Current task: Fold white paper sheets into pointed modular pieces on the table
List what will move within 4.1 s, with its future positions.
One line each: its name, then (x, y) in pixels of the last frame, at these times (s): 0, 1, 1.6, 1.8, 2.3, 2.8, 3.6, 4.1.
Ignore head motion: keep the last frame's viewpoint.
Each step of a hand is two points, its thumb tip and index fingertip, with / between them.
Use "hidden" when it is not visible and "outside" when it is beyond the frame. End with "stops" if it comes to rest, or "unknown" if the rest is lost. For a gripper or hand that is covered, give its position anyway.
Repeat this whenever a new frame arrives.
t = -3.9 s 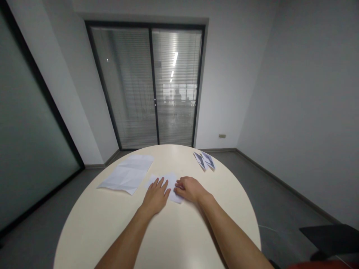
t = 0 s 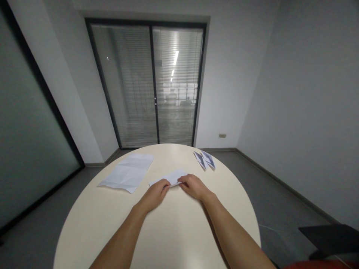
left hand: (169, 187)/(171, 189) (162, 177)/(163, 179) (160, 179)/(159, 175) (158, 184)/(159, 178) (162, 185)/(163, 179) (161, 186)/(165, 180) (157, 186)/(156, 183) (157, 187)/(157, 183)
right hand: (181, 184)/(177, 184) (184, 175)/(184, 176) (184, 177)/(184, 171) (186, 180)/(184, 172) (171, 188)/(168, 178) (177, 186)/(180, 174) (184, 181)/(186, 174) (184, 181)/(185, 175)

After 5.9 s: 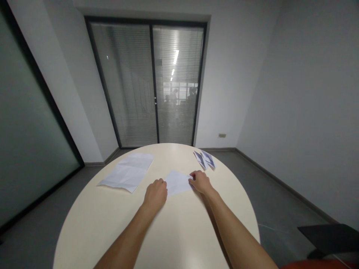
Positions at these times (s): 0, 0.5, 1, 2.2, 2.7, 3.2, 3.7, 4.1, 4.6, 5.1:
left hand: (165, 189)/(165, 190) (172, 193)/(167, 189) (172, 193)/(167, 190) (167, 190)/(164, 188) (169, 190)/(166, 186) (169, 190)/(167, 185) (168, 189)/(166, 187) (161, 185)/(162, 183) (158, 184)/(160, 179) (157, 185)/(166, 177)
right hand: (191, 180)/(191, 177) (191, 180)/(188, 175) (190, 179)/(189, 183) (182, 188)/(184, 186) (181, 187)/(180, 180) (181, 188)/(180, 180) (180, 185)/(180, 181) (183, 179)/(182, 177) (188, 178)/(186, 168) (187, 178)/(188, 165)

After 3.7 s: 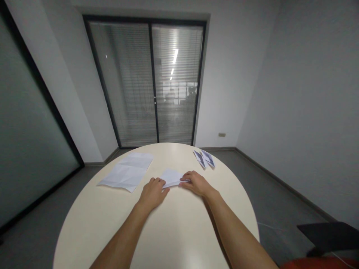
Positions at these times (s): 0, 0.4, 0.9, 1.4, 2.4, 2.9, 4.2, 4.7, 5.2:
left hand: (168, 189)/(165, 187) (161, 184)/(162, 183) (157, 184)/(159, 178) (157, 185)/(165, 176) (169, 187)/(170, 186) (172, 186)/(171, 182) (171, 189)/(169, 184) (170, 190)/(171, 185) (172, 190)/(175, 188)
right hand: (180, 184)/(180, 181) (183, 178)/(182, 176) (187, 178)/(185, 168) (187, 177)/(187, 164) (173, 187)/(174, 175) (179, 185)/(179, 184) (180, 186)/(175, 182) (176, 187)/(175, 185) (181, 187)/(174, 182)

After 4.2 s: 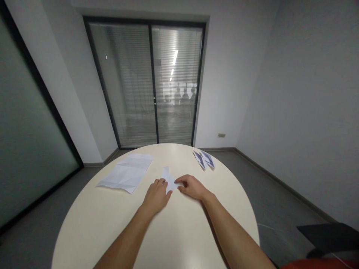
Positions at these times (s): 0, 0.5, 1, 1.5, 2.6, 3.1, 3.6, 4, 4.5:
left hand: (171, 190)/(169, 185) (170, 191)/(171, 186) (172, 191)/(175, 189) (167, 185)/(169, 185) (157, 181)/(157, 178) (156, 182)/(156, 181) stops
right hand: (180, 187)/(175, 183) (176, 188)/(175, 187) (181, 188)/(174, 184) (180, 181)/(181, 185) (183, 179)/(183, 177) (186, 179)/(184, 177) stops

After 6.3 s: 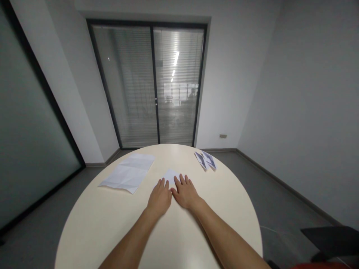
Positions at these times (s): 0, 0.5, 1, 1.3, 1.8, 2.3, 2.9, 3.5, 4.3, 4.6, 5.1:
left hand: (169, 190)/(168, 182) (170, 190)/(169, 181) (169, 189)/(170, 182) (165, 186)/(168, 184) (163, 185)/(166, 184) (160, 186)/(166, 183) (159, 184)/(164, 182) (161, 185)/(165, 182) (161, 182)/(163, 182) (163, 182)/(165, 180) (162, 184)/(159, 175)
right hand: (172, 188)/(175, 177) (173, 188)/(177, 177) (174, 187)/(175, 177) (175, 187)/(177, 177) (178, 184)/(177, 181) (178, 182)/(177, 180) (179, 182)/(178, 179) (185, 180)/(182, 175) (187, 175)/(179, 171) (186, 175)/(177, 169) (175, 181)/(168, 175)

